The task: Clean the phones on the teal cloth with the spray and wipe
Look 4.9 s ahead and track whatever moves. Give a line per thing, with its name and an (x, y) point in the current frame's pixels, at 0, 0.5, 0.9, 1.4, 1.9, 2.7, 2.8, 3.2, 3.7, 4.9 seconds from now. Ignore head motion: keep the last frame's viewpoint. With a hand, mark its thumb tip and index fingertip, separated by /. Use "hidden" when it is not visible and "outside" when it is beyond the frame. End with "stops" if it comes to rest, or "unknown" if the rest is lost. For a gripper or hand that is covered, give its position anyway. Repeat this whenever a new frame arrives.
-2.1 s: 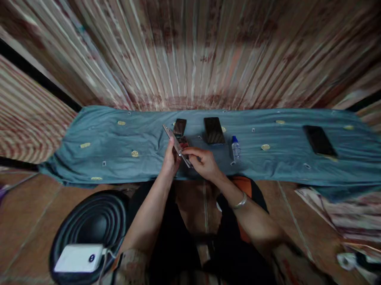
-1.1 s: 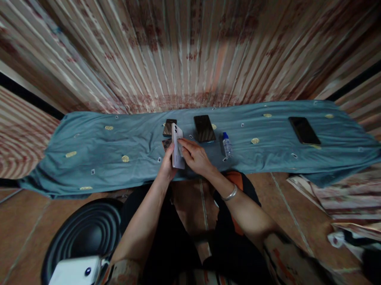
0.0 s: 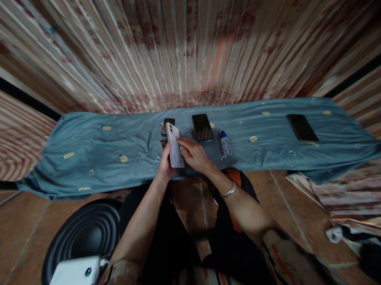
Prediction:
silver-backed smartphone: (175, 146) (176, 147) (176, 146) (172, 146) (170, 144) (171, 144) (172, 144) (167, 143) (166, 143) (162, 141)
left hand: (169, 141)/(176, 140) (169, 142)/(176, 142) (168, 141)/(176, 142) (164, 141)/(172, 143) (165, 139)/(172, 140) (165, 139)/(173, 141) (167, 140)/(174, 141) (162, 139)/(168, 139) (161, 138)/(168, 139) (163, 138)/(166, 144)
right hand: (180, 148)/(173, 142) (182, 146)/(175, 140) (182, 146)/(175, 141) (181, 149)/(173, 145) (181, 151)/(171, 148) (182, 151)/(172, 147) (183, 151)/(172, 145) (182, 152)/(172, 151) (182, 152)/(172, 152) (182, 154)/(171, 154)

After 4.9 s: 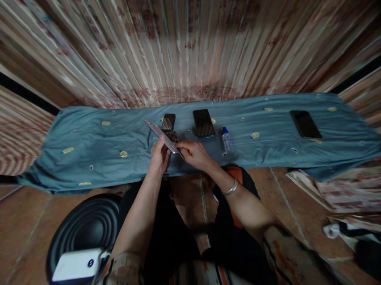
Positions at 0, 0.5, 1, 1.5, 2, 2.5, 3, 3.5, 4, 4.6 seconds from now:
silver-backed smartphone: (162, 137) (160, 137) (160, 138) (166, 136) (180, 134) (193, 130) (203, 124) (203, 120) stops
white wipe: hidden (182, 160) (182, 159) (189, 158) (196, 161) (200, 160) (207, 145) (207, 140) (207, 143) (207, 145)
left hand: (162, 134)/(166, 139) (164, 134)/(166, 142) (158, 132)/(164, 137) (161, 131)/(167, 134) (181, 132)/(183, 136) (190, 129)/(191, 133) (199, 128)/(195, 126) (200, 131)/(195, 126) (202, 134)/(199, 128) (200, 135)/(198, 128)
right hand: (182, 150)/(171, 150) (173, 152)/(168, 148) (175, 155)/(170, 151) (184, 153)/(178, 149) (188, 150)/(185, 150) (197, 147)/(197, 153) (208, 130)/(208, 139) (208, 123)/(207, 134) (209, 128)/(208, 139) (207, 132)/(208, 138)

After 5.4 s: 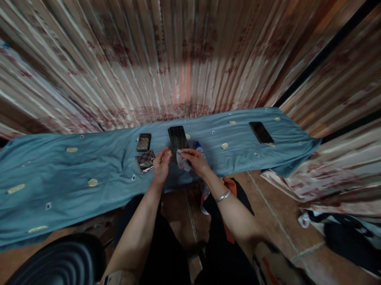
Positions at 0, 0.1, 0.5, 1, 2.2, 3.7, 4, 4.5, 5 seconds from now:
clear spray bottle with blue top: (199, 149) (199, 149) (199, 149) (199, 149) (199, 150) (195, 168) (196, 165) (186, 175) (186, 183)
left hand: (171, 151)/(169, 148) (172, 152)/(173, 151) (179, 157)/(179, 156) (183, 163)/(181, 161) (181, 162)/(178, 161) (179, 160)/(177, 159) stops
right hand: (179, 154)/(179, 151) (178, 153)/(178, 152) (179, 154)/(174, 154) (190, 152)/(186, 148) (196, 154)/(198, 143) (197, 172)/(195, 155) (195, 167)/(195, 151) (187, 177)/(185, 159) (186, 175)/(182, 159)

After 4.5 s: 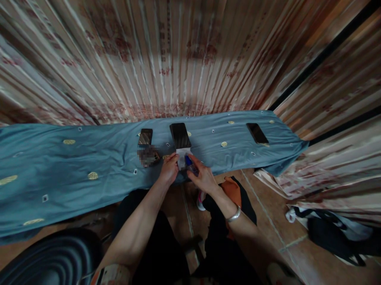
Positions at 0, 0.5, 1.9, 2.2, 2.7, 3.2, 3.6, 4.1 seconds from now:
white wipe: (182, 158) (182, 158) (177, 165) (176, 166) (174, 166) (169, 151) (144, 152) (149, 151)
clear spray bottle with blue top: (192, 167) (194, 174) (199, 156) (200, 161) stops
left hand: (182, 154)/(179, 153) (181, 155)/(179, 154) (173, 160)/(170, 158) (171, 161)/(169, 159) (168, 164)/(167, 161) unknown
right hand: (188, 172)/(187, 154) (189, 169)/(184, 154) (199, 161)/(200, 147) (188, 159)/(188, 154) (177, 160)/(177, 161) (167, 147)/(167, 151) (148, 157)/(143, 153) (150, 157)/(148, 149)

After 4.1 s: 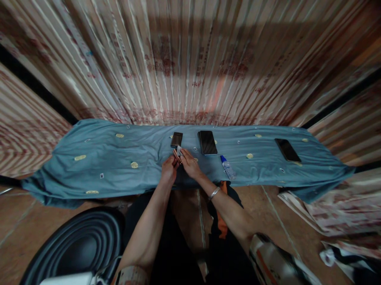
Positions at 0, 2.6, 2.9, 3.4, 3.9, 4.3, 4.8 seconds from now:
white wipe: (179, 150) (186, 149) (187, 150) (189, 147) (188, 150) (194, 150) (200, 151)
checkered flip phone: (177, 157) hidden (182, 154) (186, 156) (183, 154) (191, 160) (193, 158)
right hand: (180, 156)/(178, 149) (184, 160)/(186, 146) (183, 162)/(185, 147) (189, 155)/(189, 144) (186, 160)/(188, 147) (196, 150)/(191, 148) (200, 148)/(196, 148)

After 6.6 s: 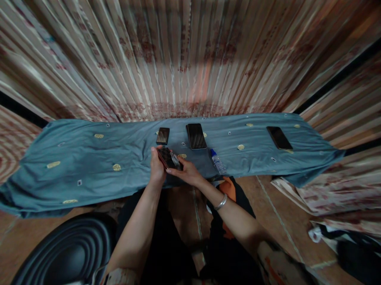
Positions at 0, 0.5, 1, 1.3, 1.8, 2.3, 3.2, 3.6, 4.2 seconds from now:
white wipe: (176, 162) (175, 158) (179, 159) (184, 154) (194, 142) (191, 139) (186, 146) (184, 145) (172, 159)
checkered flip phone: (168, 158) (170, 157) (173, 158) (178, 163) (191, 165) (191, 169) (181, 160) (184, 165) (178, 155)
right hand: (165, 170)/(168, 155) (170, 166)/(172, 156) (172, 165)/(173, 158) (179, 158)/(178, 154) (197, 142)/(193, 143) (192, 147)/(188, 137) (185, 162)/(182, 147) (181, 162)/(177, 147) (178, 172)/(168, 162)

